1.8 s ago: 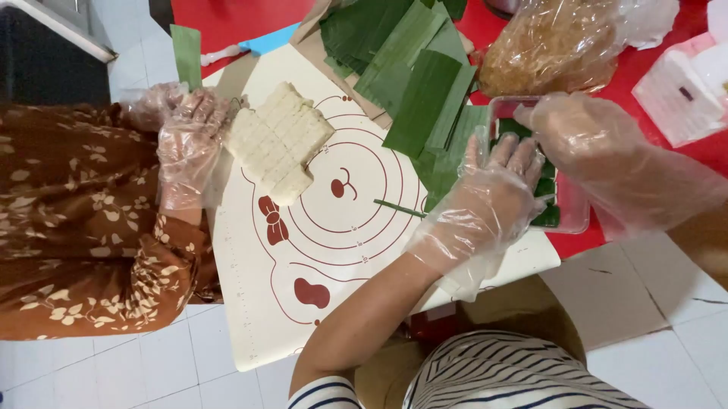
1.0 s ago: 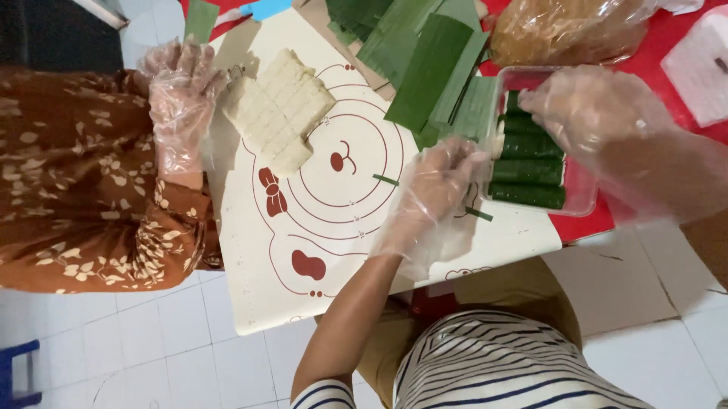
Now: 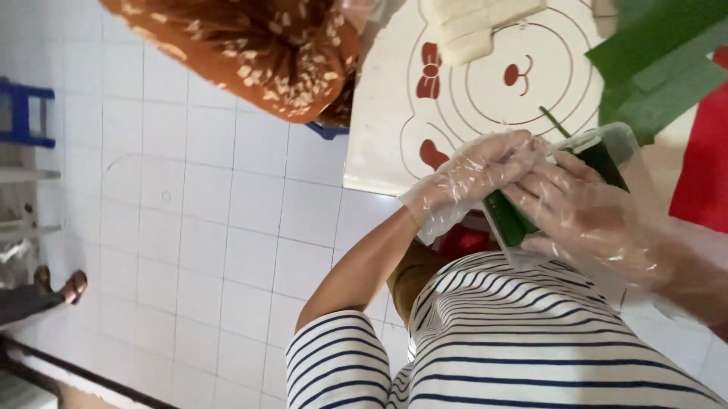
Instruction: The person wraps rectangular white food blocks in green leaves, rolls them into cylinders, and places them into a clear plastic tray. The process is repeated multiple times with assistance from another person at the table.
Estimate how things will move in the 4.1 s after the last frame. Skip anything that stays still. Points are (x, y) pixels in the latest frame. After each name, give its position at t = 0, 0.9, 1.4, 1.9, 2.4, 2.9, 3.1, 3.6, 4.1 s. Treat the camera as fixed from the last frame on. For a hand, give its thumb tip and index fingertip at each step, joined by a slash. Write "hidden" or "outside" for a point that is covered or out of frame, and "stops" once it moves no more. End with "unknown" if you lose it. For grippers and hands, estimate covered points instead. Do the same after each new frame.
clear plastic tray of leaf rolls: (569, 195) (211, 326) (125, 334) outside outside outside outside outside outside
left hand: (530, 164)/(549, 163) (175, 319)/(203, 294) (149, 304)/(158, 283) outside outside outside outside outside outside
right hand: (528, 234)/(502, 173) (259, 304)/(219, 285) (158, 360)/(76, 359) outside outside outside outside outside outside

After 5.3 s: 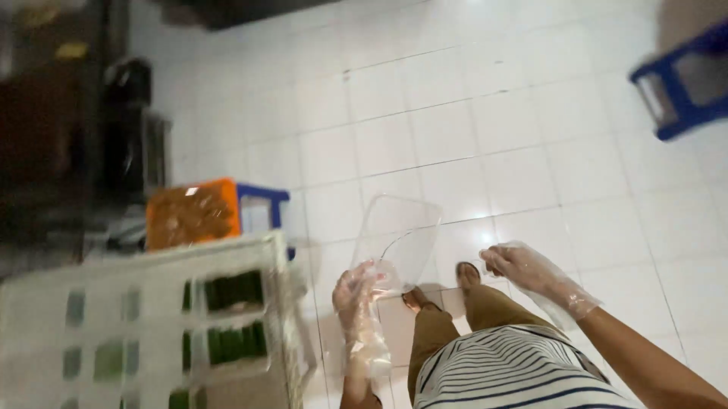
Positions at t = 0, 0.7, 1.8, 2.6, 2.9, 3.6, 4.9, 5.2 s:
clear plastic tray: (396, 242) outside outside outside stops
left hand: (372, 274)/(371, 269) outside outside outside outside outside outside outside
right hand: (483, 253)/(490, 275) outside outside unknown

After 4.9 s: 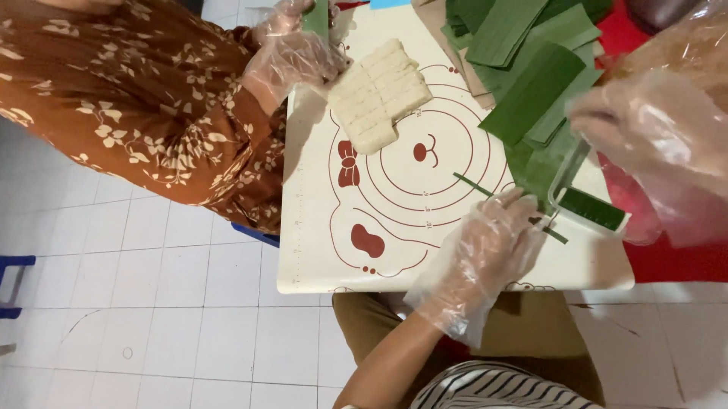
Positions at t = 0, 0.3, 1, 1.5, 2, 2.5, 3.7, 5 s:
green banana leaf wrapper: (532, 94) (530, 100) (529, 118) (428, 219) (425, 228) (422, 232) (434, 209) (434, 215)
white food block: (375, 140) (375, 140) (375, 140) (375, 140) (373, 143) (385, 144) (437, 222) (434, 238)
left hand: (536, 220)/(535, 199) (479, 247)/(484, 232) (454, 208)/(416, 165) (425, 264)/(416, 248) (423, 259)/(420, 247) (415, 261)/(411, 247) (427, 267)/(429, 261) (427, 264)/(415, 253)
right hand: (577, 125)/(571, 109) (528, 105)/(574, 75) (574, 67)/(566, 61) (428, 152)/(421, 139) (396, 159)/(394, 154) (373, 160)/(402, 134) (442, 234)/(433, 212) (460, 239)/(439, 220)

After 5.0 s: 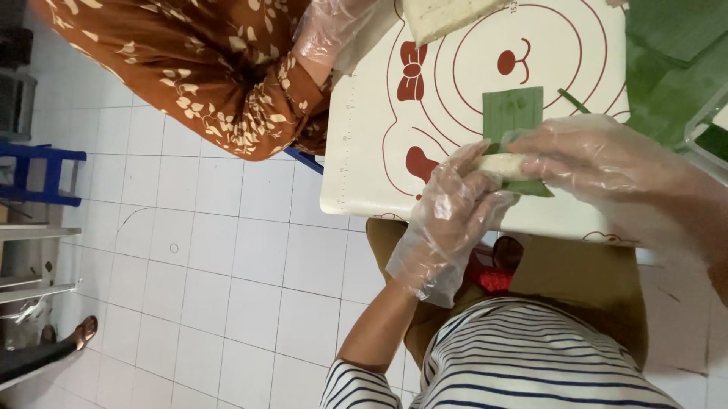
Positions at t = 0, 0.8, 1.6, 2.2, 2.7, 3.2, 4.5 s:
green banana leaf wrapper: (514, 139) (513, 150) (511, 149) (511, 138) (513, 140) (517, 124) (510, 119)
left hand: (505, 194)/(493, 180) (457, 155)/(461, 135) (499, 209)/(488, 176) (497, 169)/(486, 185) (498, 164)/(492, 177) (495, 151)/(494, 156) (510, 154)/(514, 130)
right hand: (535, 172)/(512, 148) (526, 230)/(506, 147) (519, 207)/(511, 159) (539, 171)/(514, 149) (531, 170)/(521, 146) (515, 177)/(521, 140) (518, 171)/(510, 130)

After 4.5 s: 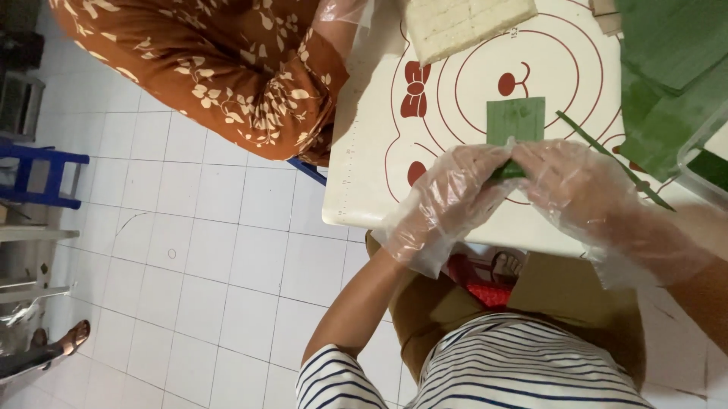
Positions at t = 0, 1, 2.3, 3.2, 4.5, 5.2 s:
green banana leaf wrapper: (514, 139) (507, 153) (511, 211) (547, 206) outside outside
left hand: (514, 172)/(518, 150) (493, 152)/(481, 157) (510, 246)/(496, 212) (486, 219)/(470, 195) (494, 223)/(501, 187) (625, 220)/(671, 201)
right hand: (521, 188)/(513, 149) (552, 179)/(540, 132) (524, 224)/(513, 211) (548, 213)/(530, 186) outside outside

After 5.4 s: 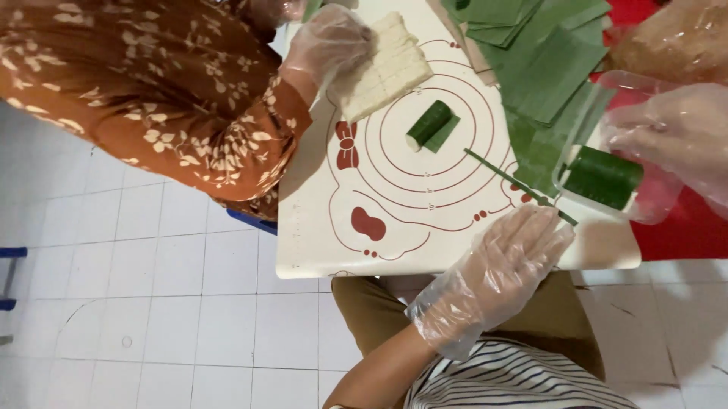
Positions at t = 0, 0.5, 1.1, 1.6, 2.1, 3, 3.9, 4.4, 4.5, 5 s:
leaf-wrapped roll: (430, 125) (432, 125) (443, 132) (450, 166) (458, 176) (487, 153) (629, 130) (617, 150) (625, 149) (615, 156)
left hand: (525, 263)/(566, 234) (401, 151)/(410, 122) (447, 142)/(441, 140) (450, 147)/(457, 136) (453, 164)/(465, 137) (496, 158)/(481, 136) (574, 135)/(580, 115) (577, 163)/(578, 142) (583, 161)/(586, 149) (573, 164)/(570, 141)
right hand: (606, 129)/(602, 147) (448, 112)/(458, 119) (458, 125)/(447, 121) (483, 197)/(442, 147) (459, 200)/(428, 149) (491, 191)/(493, 124) (625, 145)/(625, 122) (631, 150)/(609, 130) (642, 147)/(618, 132) (619, 141)/(612, 121)

